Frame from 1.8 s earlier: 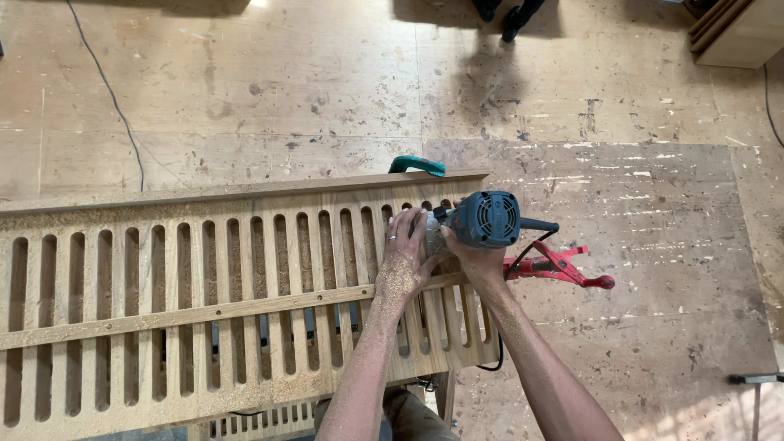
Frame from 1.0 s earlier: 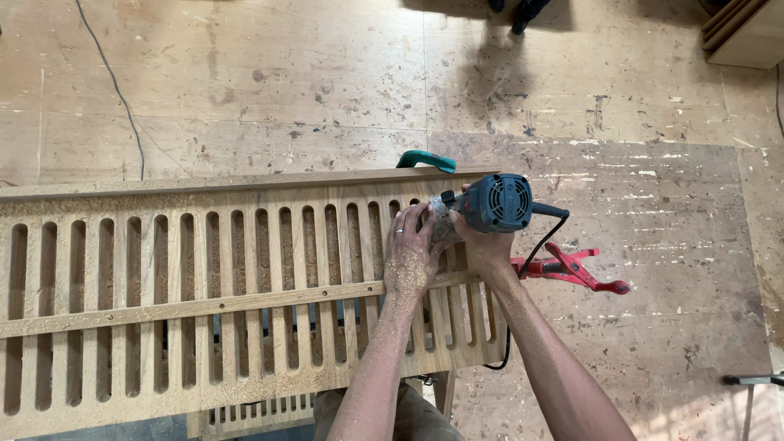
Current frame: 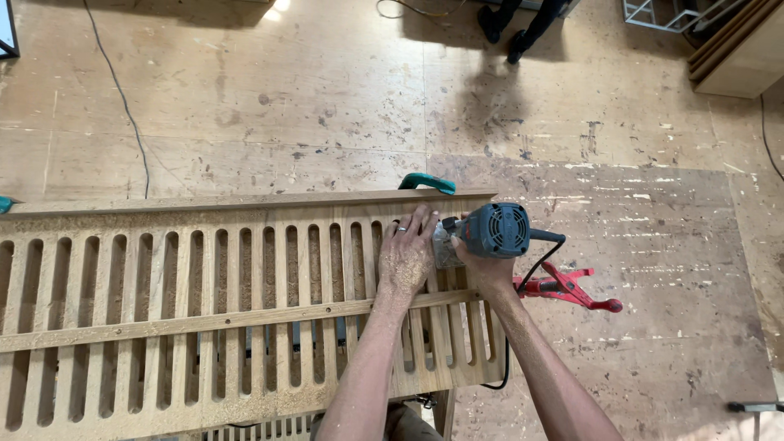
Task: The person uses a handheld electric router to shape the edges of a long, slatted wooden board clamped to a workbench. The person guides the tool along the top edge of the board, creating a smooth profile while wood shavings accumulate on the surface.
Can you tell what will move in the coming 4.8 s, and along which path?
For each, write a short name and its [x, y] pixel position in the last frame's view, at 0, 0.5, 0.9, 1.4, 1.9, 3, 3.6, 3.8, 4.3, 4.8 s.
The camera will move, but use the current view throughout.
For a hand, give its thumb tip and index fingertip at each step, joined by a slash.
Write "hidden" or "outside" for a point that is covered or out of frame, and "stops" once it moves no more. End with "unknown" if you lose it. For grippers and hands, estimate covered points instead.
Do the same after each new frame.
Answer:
blue handheld electric router: [489, 232] [491, 223] [489, 218] [491, 212] [490, 206] [489, 203] [487, 218] [487, 223] [489, 236] [489, 241]
left hand: [424, 240]/[435, 216] [444, 252]/[433, 219] [450, 254]/[433, 216] [450, 248]/[433, 215] [443, 244]/[433, 216] [451, 245]/[438, 216] [449, 256]/[438, 232] [449, 261]/[438, 238] [451, 272]/[440, 247] [450, 277]/[441, 252]
right hand: [441, 235]/[467, 217] [441, 226]/[465, 212] [444, 223]/[464, 207] [447, 218]/[469, 199] [446, 209]/[467, 192] [451, 214]/[481, 194] [455, 224]/[484, 207] [455, 233]/[483, 211] [456, 244]/[481, 220] [456, 252]/[478, 228]

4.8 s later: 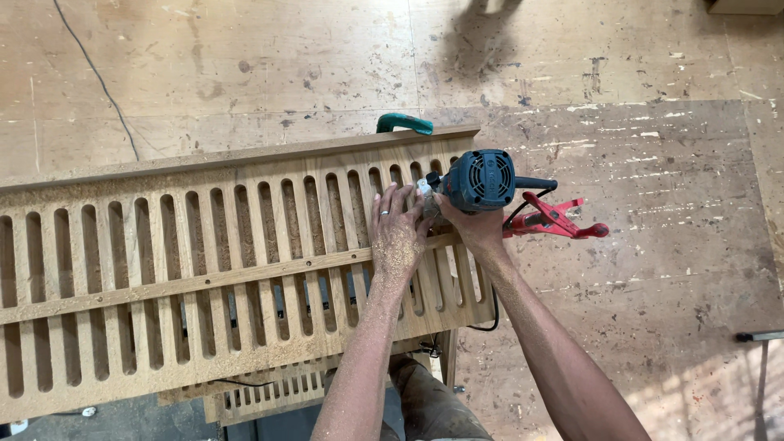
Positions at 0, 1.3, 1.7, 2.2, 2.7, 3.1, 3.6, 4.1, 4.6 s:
blue handheld electric router: [472, 183] [465, 182] [463, 180] [466, 185] [471, 188] [477, 192] [473, 186] [462, 163] [468, 180]
left hand: [433, 223]/[423, 199] [458, 283]/[465, 279] [444, 234]/[437, 208] [441, 246]/[421, 194] [440, 256]/[425, 185] [441, 253]/[424, 187] [440, 253]/[422, 180] [445, 252]/[418, 176] [448, 241]/[419, 173]
right hand: [438, 197]/[460, 171] [434, 195]/[456, 169] [429, 193]/[451, 168] [436, 195]/[452, 175] [433, 199]/[455, 180] [436, 202]/[460, 176] [431, 200]/[458, 178] [425, 173]/[451, 150] [432, 190]/[461, 169]

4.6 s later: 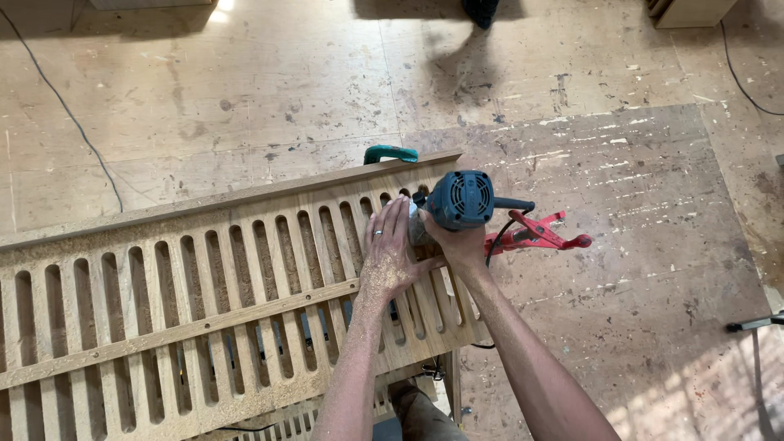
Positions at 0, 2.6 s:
blue handheld electric router: [456, 202] [568, 181]
left hand: [442, 262]/[409, 199] [622, 379]/[613, 342]
right hand: [422, 213]/[447, 191] [515, 183]/[601, 159]

